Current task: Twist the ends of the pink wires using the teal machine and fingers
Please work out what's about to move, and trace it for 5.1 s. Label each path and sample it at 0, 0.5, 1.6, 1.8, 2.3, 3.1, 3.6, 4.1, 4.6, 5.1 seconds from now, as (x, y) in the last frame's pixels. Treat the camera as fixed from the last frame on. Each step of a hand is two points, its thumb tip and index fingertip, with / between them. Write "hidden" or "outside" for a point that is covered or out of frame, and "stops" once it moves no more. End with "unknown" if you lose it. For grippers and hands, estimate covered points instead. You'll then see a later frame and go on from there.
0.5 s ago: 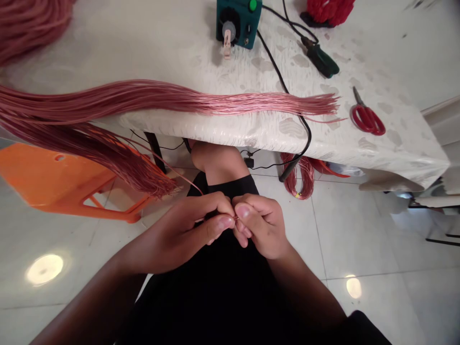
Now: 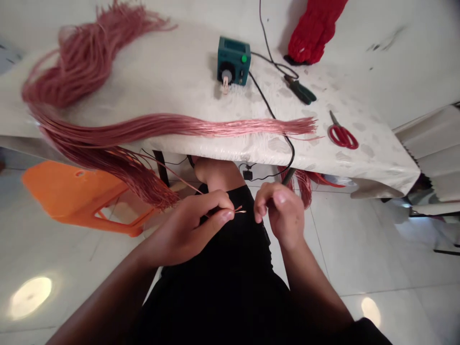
single pink wire: (188, 185) (145, 201) (188, 97) (191, 82) (195, 90) (194, 82) (192, 92) (192, 89) stops
left hand: (227, 211)/(227, 222) (232, 233)/(227, 248) (198, 48)/(191, 69) (208, 33)/(204, 44) (210, 55)/(206, 69) (211, 65)/(205, 76) (208, 72)/(203, 77) (211, 65)/(207, 75) stops
right hand: (270, 191)/(260, 210) (247, 259)/(242, 239) (263, 76)/(262, 87) (246, 50)/(244, 51) (239, 63)/(237, 60) stops

